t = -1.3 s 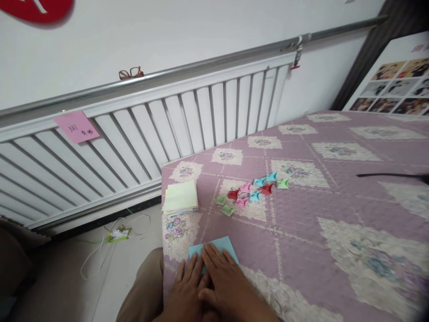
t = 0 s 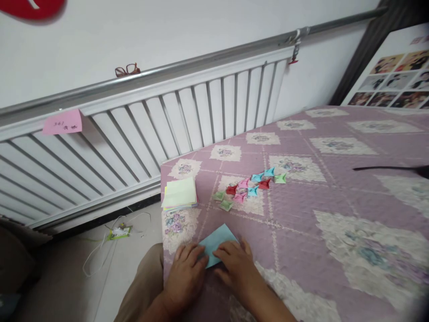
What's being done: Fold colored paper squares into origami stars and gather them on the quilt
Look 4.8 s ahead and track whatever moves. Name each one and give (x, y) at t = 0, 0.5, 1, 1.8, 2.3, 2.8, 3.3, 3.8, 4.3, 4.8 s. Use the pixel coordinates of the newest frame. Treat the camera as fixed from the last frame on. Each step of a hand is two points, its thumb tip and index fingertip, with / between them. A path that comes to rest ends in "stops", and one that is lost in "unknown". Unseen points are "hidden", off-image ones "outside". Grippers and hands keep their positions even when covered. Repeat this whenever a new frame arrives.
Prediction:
light blue paper sheet: (216, 244) (226, 243) (225, 245) (224, 244) (225, 245) (225, 244) (228, 245) (228, 248) (230, 251) (229, 241)
left hand: (200, 264)/(210, 258) (214, 265)/(219, 253) (203, 263)/(216, 256) (205, 256)/(204, 263) (205, 255)/(203, 259) (205, 258)/(216, 252) (213, 264)/(221, 256) (214, 263)/(221, 256) (219, 263)/(223, 253) (210, 242)/(216, 244)
right hand: (217, 267)/(212, 256) (234, 253)/(228, 258) (230, 261)/(226, 264) (225, 250)/(230, 258) (227, 251)/(231, 258) (227, 251)/(231, 256) (241, 244)/(243, 242) (241, 239)/(237, 235) (241, 242)/(237, 238) (244, 232)/(240, 235)

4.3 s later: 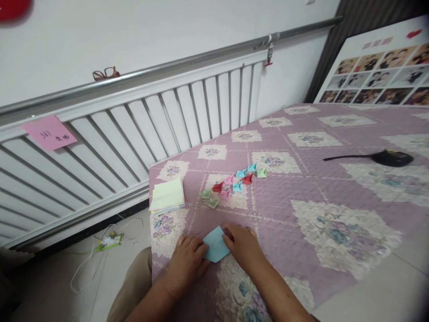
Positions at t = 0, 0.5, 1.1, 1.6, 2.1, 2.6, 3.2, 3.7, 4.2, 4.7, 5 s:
light blue paper sheet: (216, 245) (214, 235) (223, 272) (219, 261) (222, 258) (223, 257) (221, 254) (218, 252) (216, 248) stops
left hand: (206, 258)/(209, 249) (196, 239)/(202, 240) (207, 258)/(213, 261) (207, 231)/(210, 225) (212, 285)/(220, 257) (215, 278)/(221, 262) (208, 269)/(218, 266) (213, 274)/(216, 265) (210, 260)/(210, 271) (209, 261)/(208, 270) (209, 262)/(207, 267)
right hand: (226, 235)/(222, 232) (227, 225)/(225, 229) (219, 238)/(217, 235) (224, 242)/(221, 243) (226, 241)/(223, 243) (228, 241)/(227, 244) (235, 251)/(224, 252) (232, 256)/(226, 257) (222, 249)/(227, 252) (221, 247)/(226, 248) (221, 247)/(226, 248)

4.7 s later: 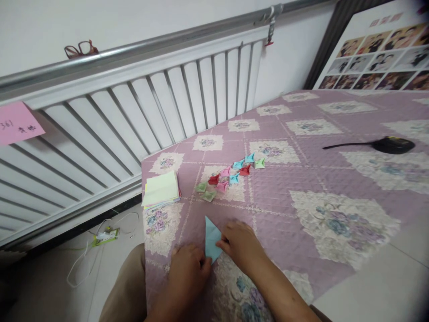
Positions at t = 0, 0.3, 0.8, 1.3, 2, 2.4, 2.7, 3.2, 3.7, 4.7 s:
light blue paper sheet: (212, 241) (212, 242) (216, 241) (211, 240) (210, 238) (210, 240) (209, 240) (212, 240) (215, 248) (170, 306)
left hand: (205, 257)/(205, 266) (205, 258)/(203, 263) (207, 260)/(213, 243) (206, 263)/(217, 245) (209, 265)/(216, 246) (206, 271)/(212, 248) (206, 275)/(213, 251) (207, 269)/(217, 247) (194, 304)/(207, 281) outside
right hand: (218, 242)/(224, 243) (218, 241)/(224, 242) (224, 240)/(228, 240) (213, 236)/(209, 233) (223, 231)/(225, 224) (222, 250)/(227, 237) (223, 249)/(226, 242) (225, 244)/(224, 244) (226, 245)/(228, 254) outside

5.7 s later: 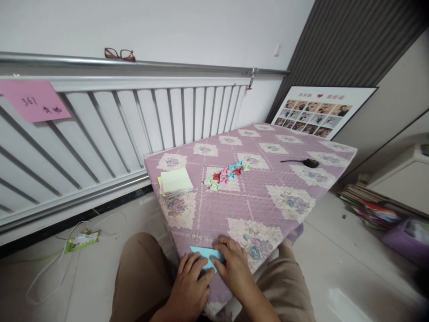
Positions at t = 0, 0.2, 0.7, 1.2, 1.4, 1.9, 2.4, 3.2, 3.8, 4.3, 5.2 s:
light blue paper sheet: (208, 256) (207, 256) (208, 260) (208, 266) (205, 261) (199, 270) (201, 267) (205, 282) (206, 264) (208, 261) (214, 254)
left hand: (206, 283)/(214, 270) (207, 283)/(214, 272) (205, 289)/(213, 278) (199, 275)/(203, 266) (201, 275)/(200, 252) (206, 282)/(206, 260) (207, 281)/(210, 278) (200, 284)/(206, 282) (199, 268)/(204, 260) (204, 259)/(208, 244) (210, 248)/(212, 248)
right hand: (216, 259)/(213, 250) (215, 257)/(213, 254) (214, 257)/(213, 256) (214, 265)/(217, 268) (213, 267)/(216, 272) (206, 276)/(211, 281) (209, 278)/(212, 280) (215, 282)/(213, 288) (214, 267)/(210, 272) (217, 262)/(214, 265) (220, 254)/(218, 248)

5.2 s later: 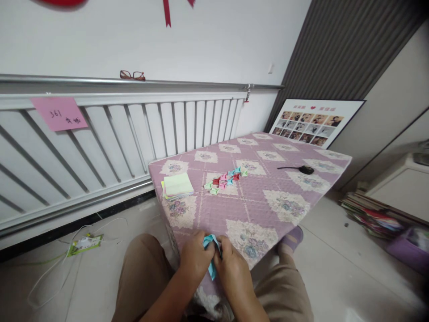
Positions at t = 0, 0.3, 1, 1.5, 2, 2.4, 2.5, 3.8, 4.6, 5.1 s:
light blue paper sheet: (212, 249) (216, 253) (213, 252) (210, 253) (211, 251) (211, 248) (211, 247) (211, 256) (207, 257) (207, 256)
left hand: (209, 243)/(211, 244) (208, 246)/(213, 242) (206, 244)/(212, 239) (205, 243)/(209, 243) (204, 243)/(207, 244) (204, 243)/(207, 245) (204, 243)/(207, 245) (198, 249)/(209, 243) (203, 260)/(208, 256) (201, 273)/(209, 263)
right hand: (217, 248)/(216, 242) (225, 248)/(222, 235) (221, 247)/(217, 239) (217, 245)/(214, 241) (218, 249)/(217, 236) (217, 269)/(207, 259) (215, 269)/(206, 258) (223, 266)/(218, 257) (218, 263)/(208, 255) (218, 268)/(208, 257)

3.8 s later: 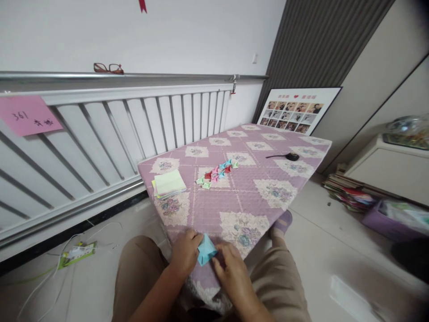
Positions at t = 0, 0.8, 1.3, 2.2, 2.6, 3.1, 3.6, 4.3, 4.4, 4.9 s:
light blue paper sheet: (206, 250) (203, 251) (203, 250) (200, 250) (200, 247) (202, 250) (204, 252) (206, 232) (206, 236) (206, 248)
left hand: (194, 245)/(204, 237) (199, 254)/(204, 250) (198, 268)/(205, 257) (204, 296)/(204, 262) (203, 292)/(204, 260) (204, 296)/(204, 262) (203, 294)/(204, 262) (205, 240)/(203, 233) (205, 237)/(206, 236) (201, 246)/(204, 244)
right hand: (218, 258)/(212, 250) (213, 255)/(203, 249) (214, 260)/(203, 251) (200, 265)/(199, 233) (207, 287)/(200, 247) (206, 245)/(202, 231) (205, 244)/(201, 240) (206, 234)/(206, 235) (205, 238)/(204, 239) (214, 243)/(213, 242)

